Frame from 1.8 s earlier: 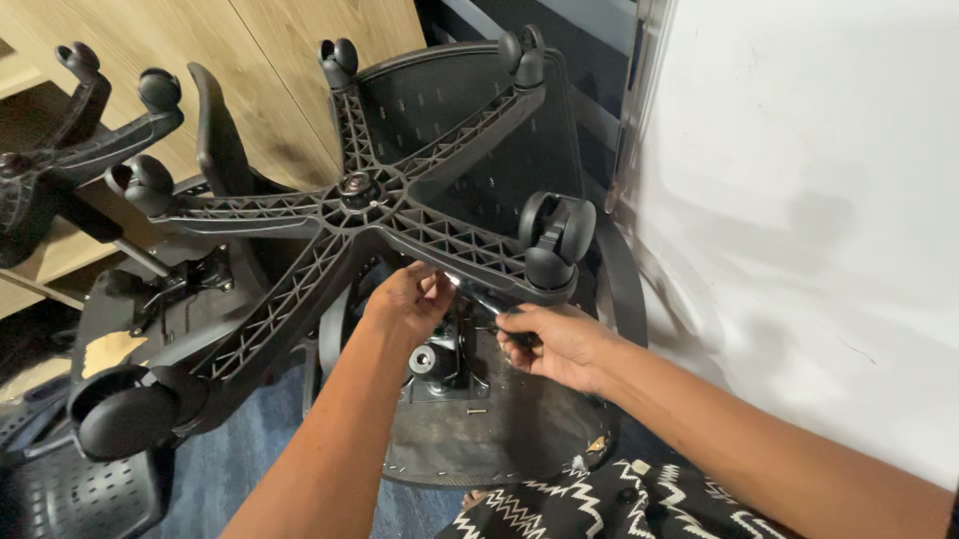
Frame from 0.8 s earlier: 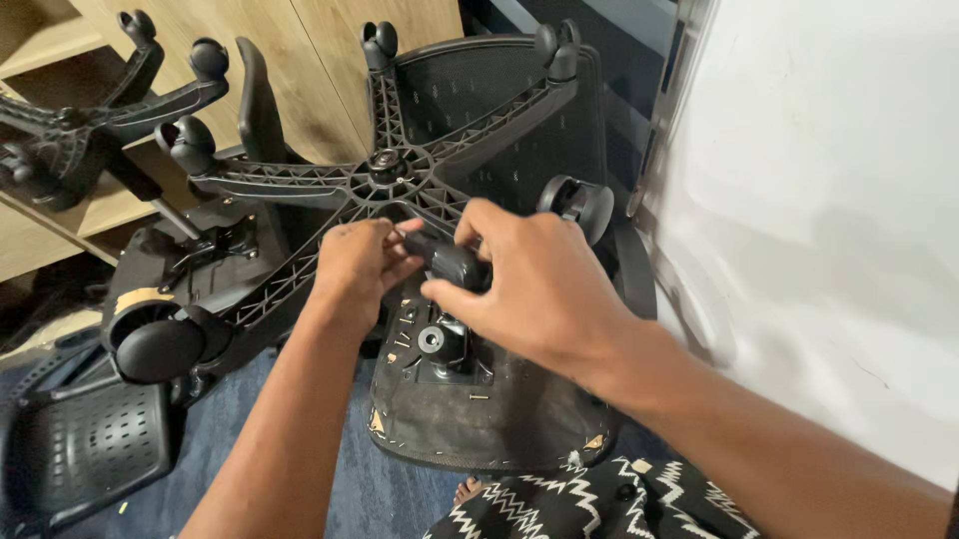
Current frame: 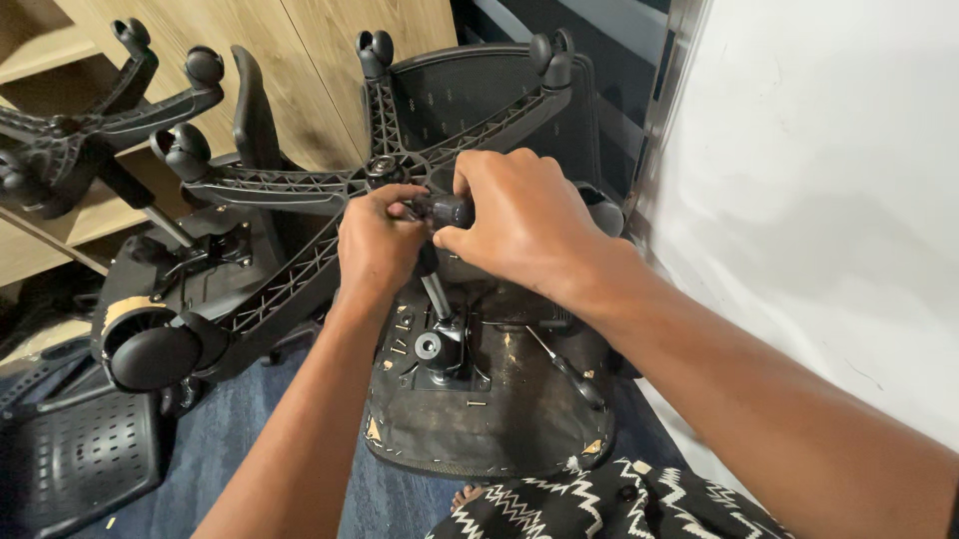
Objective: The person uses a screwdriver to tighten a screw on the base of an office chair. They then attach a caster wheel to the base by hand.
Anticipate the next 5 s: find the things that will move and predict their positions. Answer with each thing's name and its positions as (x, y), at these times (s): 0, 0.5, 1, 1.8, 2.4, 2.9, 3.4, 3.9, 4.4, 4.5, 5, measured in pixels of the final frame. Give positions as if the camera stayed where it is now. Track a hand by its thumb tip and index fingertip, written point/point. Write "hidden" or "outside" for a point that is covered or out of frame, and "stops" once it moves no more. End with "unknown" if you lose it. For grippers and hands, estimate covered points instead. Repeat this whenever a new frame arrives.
black-handled screwdriver: (447, 211) (441, 202) (433, 208) (434, 195) (421, 195) (443, 195) (457, 185) (448, 200) (440, 204) (447, 208) (437, 209)
left hand: (422, 226)/(417, 198) (439, 228)/(424, 187) (434, 228)/(417, 182) (445, 225)/(439, 177) (491, 260)/(360, 119) (466, 225)/(460, 157) (457, 217)/(438, 173) (453, 226)/(446, 181) (449, 230)/(428, 190) (454, 236)/(444, 191) (439, 231)/(423, 191)
right hand: (439, 237)/(466, 192) (435, 230)/(467, 182) (420, 220)/(484, 228) (405, 205)/(464, 188) (412, 184)/(466, 210) (433, 223)/(460, 183) (436, 196)/(493, 196) (426, 222)/(472, 172) (433, 210)/(488, 244) (425, 239)/(473, 182) (433, 198)/(474, 232)

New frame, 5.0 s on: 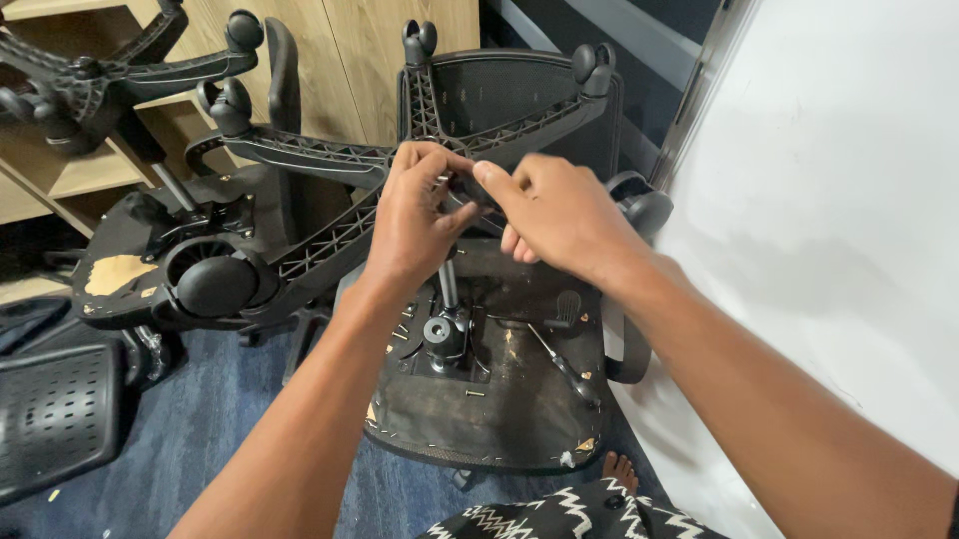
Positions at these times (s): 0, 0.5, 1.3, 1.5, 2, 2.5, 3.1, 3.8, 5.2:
black-handled screwdriver: (477, 187) (472, 185) (466, 170) (446, 177) (461, 154) (448, 150) (444, 142) (444, 142) (442, 132)
left hand: (470, 211)/(464, 169) (478, 207)/(459, 172) (475, 196)/(452, 164) (463, 207)/(449, 160) (465, 187)/(445, 151) (461, 180)/(443, 145) (455, 171)/(445, 139) (450, 175)/(439, 131) (438, 167)/(431, 123)
right hand: (481, 173)/(510, 213) (482, 183)/(520, 212) (461, 188)/(478, 148) (441, 174)/(487, 181) (452, 167)/(485, 154) (441, 166)/(442, 144) (436, 158)/(434, 136) (419, 164)/(462, 137) (436, 142)/(420, 121)

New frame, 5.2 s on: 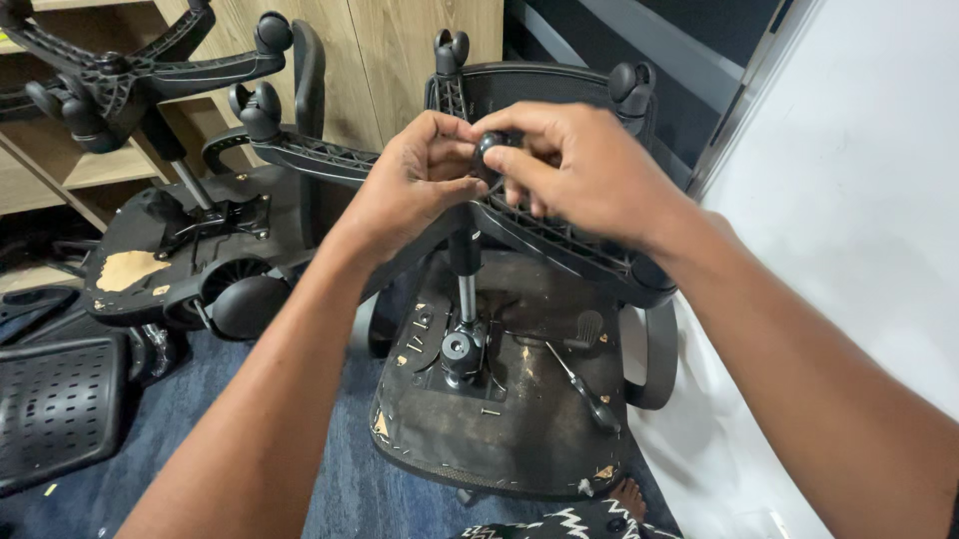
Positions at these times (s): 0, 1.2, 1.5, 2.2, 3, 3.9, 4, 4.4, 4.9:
left hand: (482, 184)/(476, 138) (501, 180)/(487, 150) (482, 178)/(468, 140) (501, 187)/(485, 147) (486, 173)/(457, 137) (487, 173)/(480, 146) (494, 170)/(486, 148) (493, 174)/(483, 146) (488, 185)/(476, 158)
right hand: (491, 162)/(472, 138) (495, 166)/(501, 132) (502, 166)/(479, 114) (477, 155)/(495, 125) (491, 167)/(477, 94) (472, 161)/(500, 116) (484, 164)/(476, 88) (474, 163)/(483, 132) (468, 166)/(486, 127)

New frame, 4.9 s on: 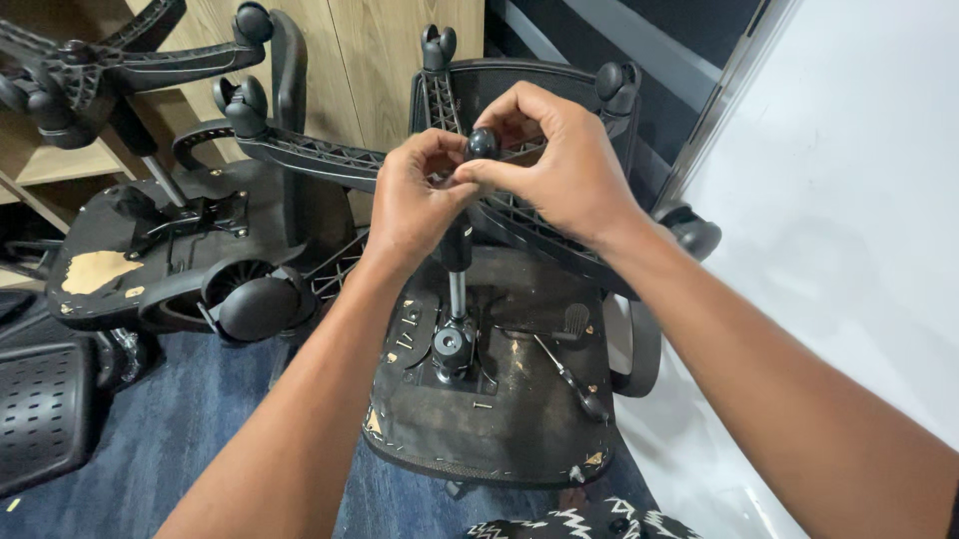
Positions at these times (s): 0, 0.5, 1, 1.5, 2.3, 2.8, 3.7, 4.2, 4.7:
black-handled screwdriver: (479, 145) (468, 140) (457, 138) (485, 136) (512, 181) (508, 177) (506, 172) (512, 169) (505, 164)
left hand: (479, 189)/(466, 163) (484, 188)/(469, 148) (471, 182)/(451, 146) (477, 184)/(463, 142) (515, 215)/(500, 166) (502, 208)/(490, 169) (493, 199)/(465, 156) (499, 196)/(484, 158) (495, 191)/(461, 142)
right hand: (464, 172)/(481, 133) (469, 156)/(455, 120) (478, 152)/(455, 113) (502, 153)/(481, 106) (528, 195)/(504, 167) (523, 200)/(510, 147) (524, 204)/(489, 142) (530, 190)/(498, 143) (529, 186)/(486, 141)

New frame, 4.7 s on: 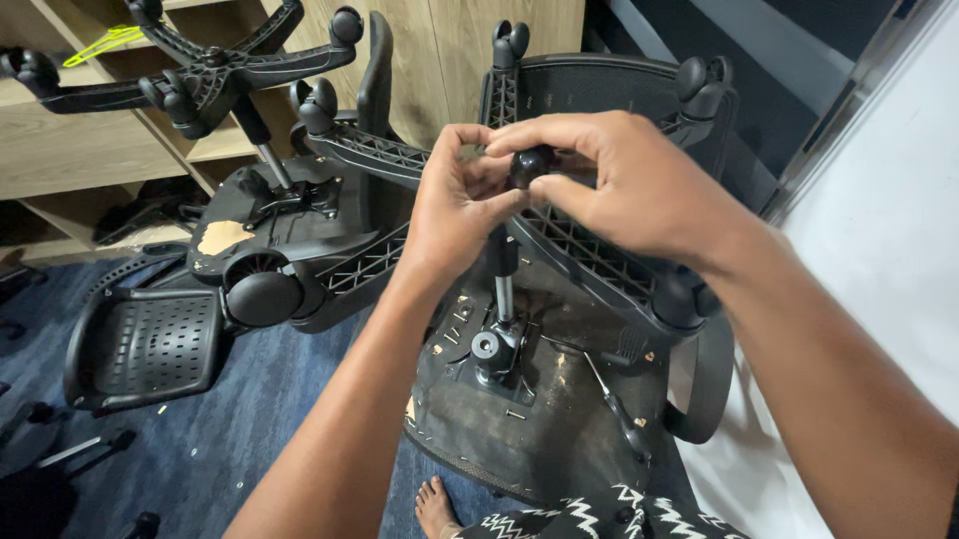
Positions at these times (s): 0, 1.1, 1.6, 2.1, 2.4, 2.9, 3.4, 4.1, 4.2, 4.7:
left hand: (530, 191)/(499, 138) (529, 191)/(500, 147) (527, 189)/(495, 140) (537, 194)/(513, 143) (531, 202)/(520, 167) (537, 193)/(521, 153) (533, 190)/(515, 152) (533, 202)/(520, 164) (536, 192)/(519, 144) (527, 189)/(507, 138)
right hand: (535, 194)/(494, 144) (535, 185)/(487, 139) (533, 184)/(498, 135) (527, 193)/(497, 159) (511, 187)/(534, 144) (513, 187)/(541, 144) (511, 178)/(544, 142) (515, 206)/(506, 129) (535, 196)/(504, 154) (531, 192)/(499, 132)

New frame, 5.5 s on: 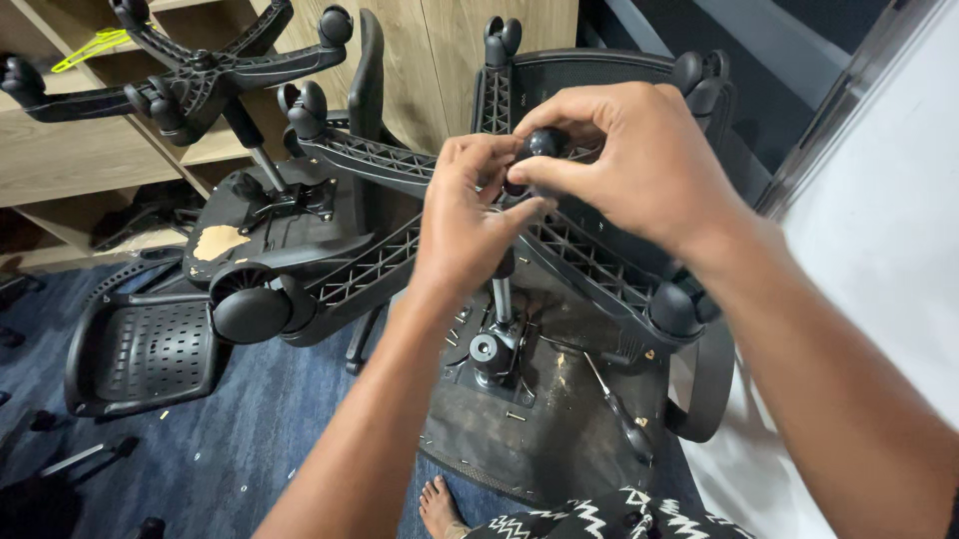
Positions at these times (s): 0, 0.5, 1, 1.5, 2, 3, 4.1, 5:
black-handled screwdriver: (541, 148) (526, 164) (549, 154) (548, 167) (532, 168) (553, 168) (551, 157) (574, 164)
left hand: (542, 210)/(516, 151) (530, 195)/(510, 146) (545, 189)/(519, 136) (538, 200)/(519, 150) (532, 202)/(506, 154) (548, 205)/(523, 146) (539, 194)/(533, 141) (563, 207)/(548, 166)
right hand: (524, 176)/(524, 136) (546, 183)/(499, 139) (544, 180)/(518, 135) (553, 197)/(516, 139) (553, 195)/(510, 140) (548, 205)/(538, 145) (539, 206)/(555, 134) (563, 186)/(606, 166)

